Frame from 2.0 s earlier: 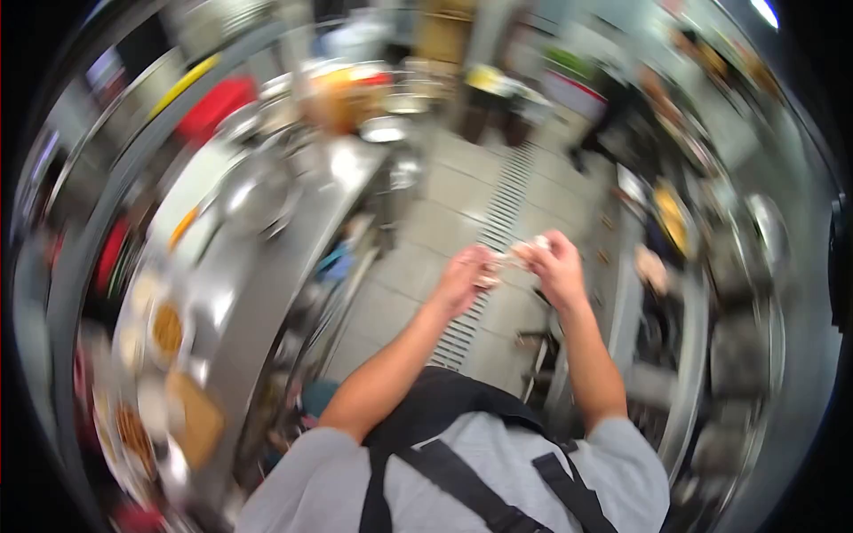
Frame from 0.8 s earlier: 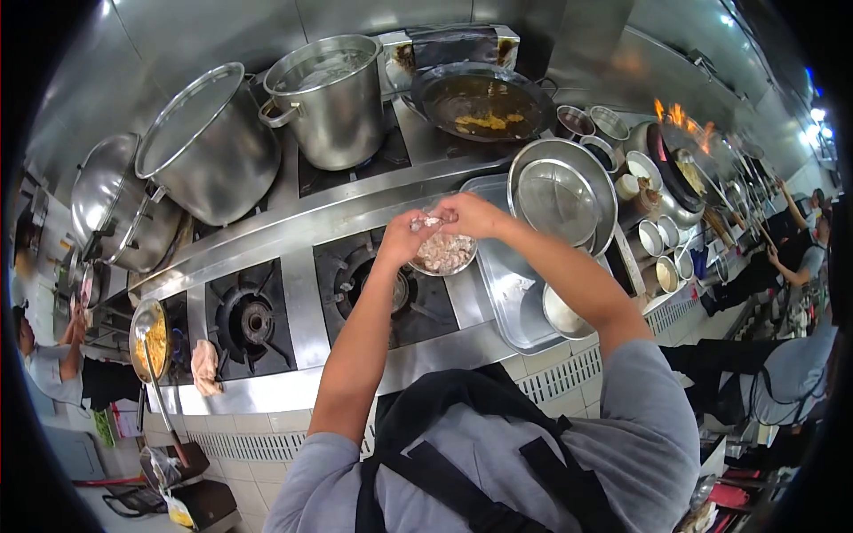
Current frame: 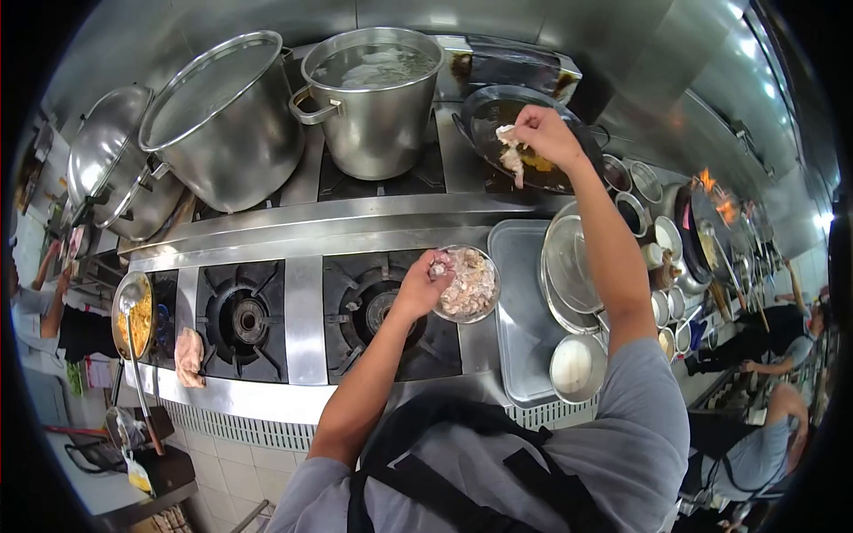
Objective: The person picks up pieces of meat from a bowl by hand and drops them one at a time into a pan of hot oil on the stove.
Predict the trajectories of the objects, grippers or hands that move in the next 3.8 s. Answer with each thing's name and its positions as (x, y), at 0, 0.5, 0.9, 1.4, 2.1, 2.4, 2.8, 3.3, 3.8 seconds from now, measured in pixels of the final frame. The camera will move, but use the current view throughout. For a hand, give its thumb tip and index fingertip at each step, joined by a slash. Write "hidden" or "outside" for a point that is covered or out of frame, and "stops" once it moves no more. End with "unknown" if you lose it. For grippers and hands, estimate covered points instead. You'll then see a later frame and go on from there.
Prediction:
floured raw meat piece: (512, 153) (500, 129) hidden hidden hidden hidden hidden hidden hidden
floured raw meat piece: (439, 269) (428, 279) (428, 273) (468, 263) (536, 138) hidden hidden hidden hidden
floured raw meat piece: hidden hidden hidden hidden hidden hidden hidden (473, 260) (549, 172)
left hand: (452, 274)/(448, 264) (434, 291)/(434, 270) (438, 275)/(433, 268) (465, 271)/(460, 266) (424, 278)/(424, 278) (432, 285)/(430, 283) (429, 290)/(429, 288) (471, 269)/(462, 249) (429, 282)/(429, 272)
right hand: (512, 133)/(519, 135) (509, 107)/(514, 108) (497, 144)/(493, 135) (478, 271)/(474, 258) (535, 133)/(537, 127) (476, 237)/(472, 231) (472, 263)/(462, 257) (486, 261)/(487, 252) (552, 166)/(549, 162)

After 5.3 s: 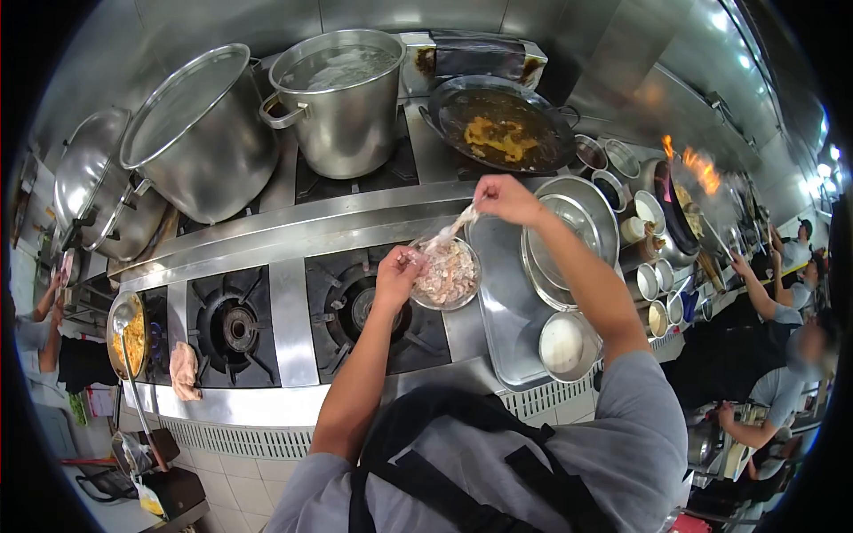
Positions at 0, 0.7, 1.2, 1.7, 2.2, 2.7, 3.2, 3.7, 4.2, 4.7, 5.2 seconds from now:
floured raw meat piece: (456, 224) (519, 134) hidden hidden hidden hidden hidden hidden hidden hidden hidden
floured raw meat piece: hidden hidden hidden (429, 254) (478, 164) (474, 124) hidden hidden hidden hidden hidden
floured raw meat piece: hidden hidden hidden hidden hidden hidden (449, 238) (508, 148) hidden hidden hidden
left hand: (422, 260)/(421, 255) (435, 287)/(439, 270) (435, 275)/(429, 259) (428, 263)/(423, 260) (418, 269)/(421, 264) (424, 258)/(418, 258) (441, 231)/(439, 233) (437, 270)/(441, 250) (429, 274)/(430, 260) (418, 260)/(419, 250) (442, 262)/(437, 240)
right hand: (476, 211)/(477, 207) (532, 116)/(533, 117) (475, 207)/(468, 200) (440, 263)/(441, 250) (483, 163)/(482, 160) (477, 119)/(472, 111) (458, 240)/(455, 227) (511, 155)/(509, 150) (460, 258)/(454, 244) (470, 243)/(454, 236) (457, 259)/(445, 256)

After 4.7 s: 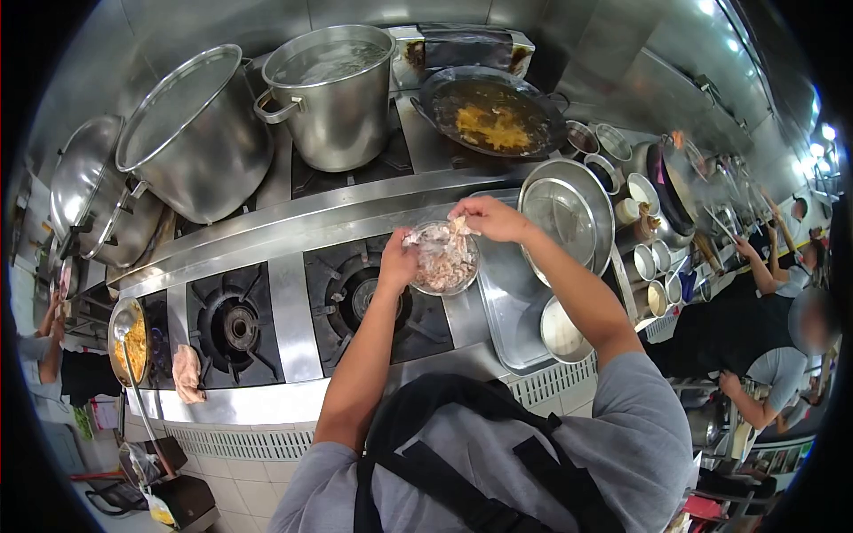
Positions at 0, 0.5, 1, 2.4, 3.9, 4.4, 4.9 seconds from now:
floured raw meat piece: (450, 229) (438, 240) (434, 244) (465, 209) hidden hidden hidden
floured raw meat piece: hidden hidden hidden hidden hidden (421, 235) (436, 224)
left hand: (416, 246)/(417, 237) (440, 246)/(435, 226) (435, 255)/(432, 249) (426, 261)/(421, 249) (431, 259)/(428, 245) (434, 237)/(430, 235) (436, 232)/(438, 236)
right hand: (468, 226)/(451, 220) (455, 244)/(443, 241) (448, 247)/(441, 242) (484, 190)/(479, 192) (504, 146)/(501, 140) (499, 142)/(495, 136) (450, 219)/(448, 209)

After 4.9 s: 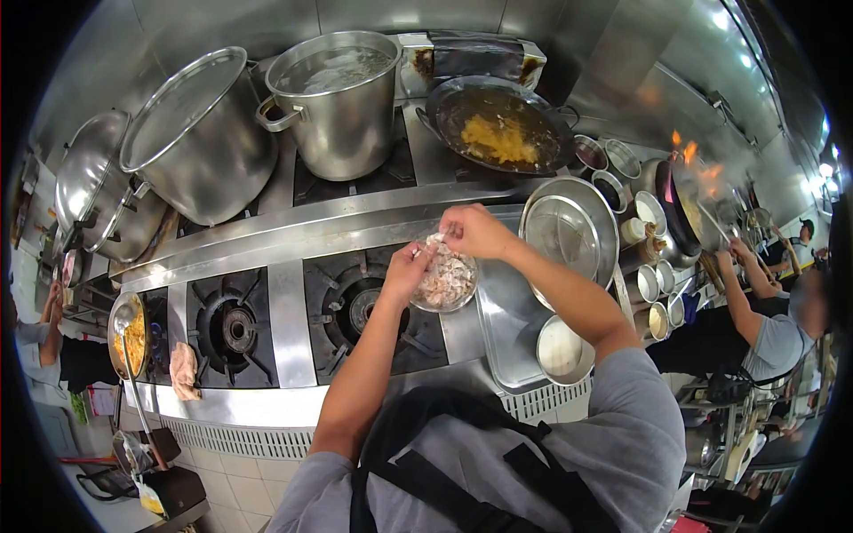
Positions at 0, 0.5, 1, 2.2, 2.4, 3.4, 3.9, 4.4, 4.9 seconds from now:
floured raw meat piece: (435, 241) (460, 128) hidden hidden hidden hidden hidden hidden hidden
floured raw meat piece: hidden hidden (424, 244) (541, 132) (530, 105) hidden hidden hidden hidden
floured raw meat piece: hidden hidden hidden hidden hidden (437, 248) (450, 225) (460, 111) hidden
floured raw meat piece: hidden hidden hidden hidden hidden hidden hidden (400, 267) (433, 249)
left hand: (434, 249)/(436, 252) (428, 267)/(427, 258) (426, 246)/(427, 237) (418, 276)/(421, 256) (405, 257)/(401, 243) (432, 261)/(434, 259) (428, 247)/(430, 247) (404, 274)/(402, 259) (437, 258)/(437, 250)
right hand: (448, 237)/(446, 226) (469, 121)/(471, 117) (439, 264)/(434, 244) (543, 120)/(548, 118) (533, 112)/(538, 105) (449, 254)/(443, 242) (459, 222)/(456, 216) (461, 109)/(462, 104) (449, 242)/(439, 229)

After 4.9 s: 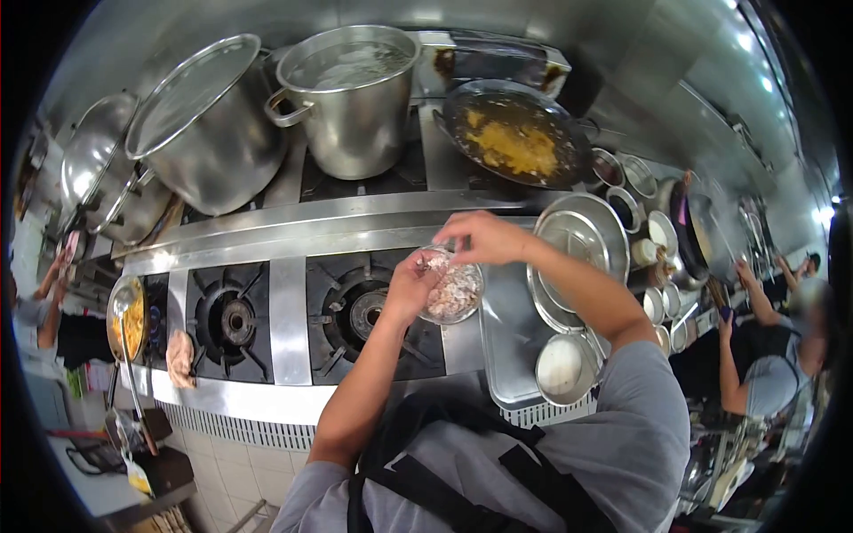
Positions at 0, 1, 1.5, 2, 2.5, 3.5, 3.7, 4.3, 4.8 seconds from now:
floured raw meat piece: hidden hidden hidden hidden hidden (436, 270) (431, 266) (478, 195) (518, 125)
left hand: (443, 270)/(443, 261) (416, 284)/(416, 278) (429, 292)/(426, 278) (435, 272)/(439, 261) (427, 270)/(429, 259) (432, 270)/(428, 264) (426, 267)/(426, 267) (428, 282)/(428, 273) (429, 281)/(431, 277)
right hand: (456, 255)/(446, 241) (475, 231)/(474, 224) (468, 276)/(467, 265) (458, 289)/(453, 269) (442, 288)/(440, 270) (443, 267)/(442, 267) (442, 266)/(438, 266) (489, 185)/(485, 186) (526, 122)/(526, 117)

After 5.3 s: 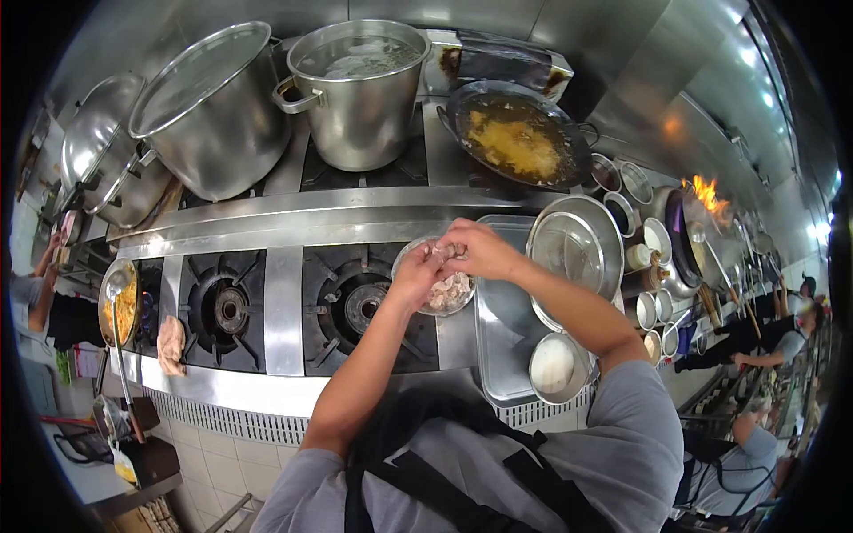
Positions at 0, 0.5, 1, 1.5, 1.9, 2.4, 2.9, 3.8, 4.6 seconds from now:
floured raw meat piece: (446, 251) (538, 156) hidden hidden hidden hidden hidden hidden hidden
floured raw meat piece: hidden hidden hidden (466, 227) (554, 163) hidden hidden hidden hidden
left hand: (443, 252)/(450, 247) (430, 267)/(428, 262) (443, 258)/(450, 250) (442, 258)/(443, 250) (436, 297)/(435, 267) (437, 271)/(437, 254) (427, 258)/(423, 257) (436, 256)/(435, 252) (444, 272)/(442, 263)
right hand: (451, 263)/(447, 248) (536, 159)/(536, 156) (500, 204)/(494, 199) (481, 219)/(478, 213) (562, 151)/(558, 143) (459, 266)/(453, 254) (457, 256)/(458, 252) (454, 255)/(453, 243) (455, 258)/(450, 256)

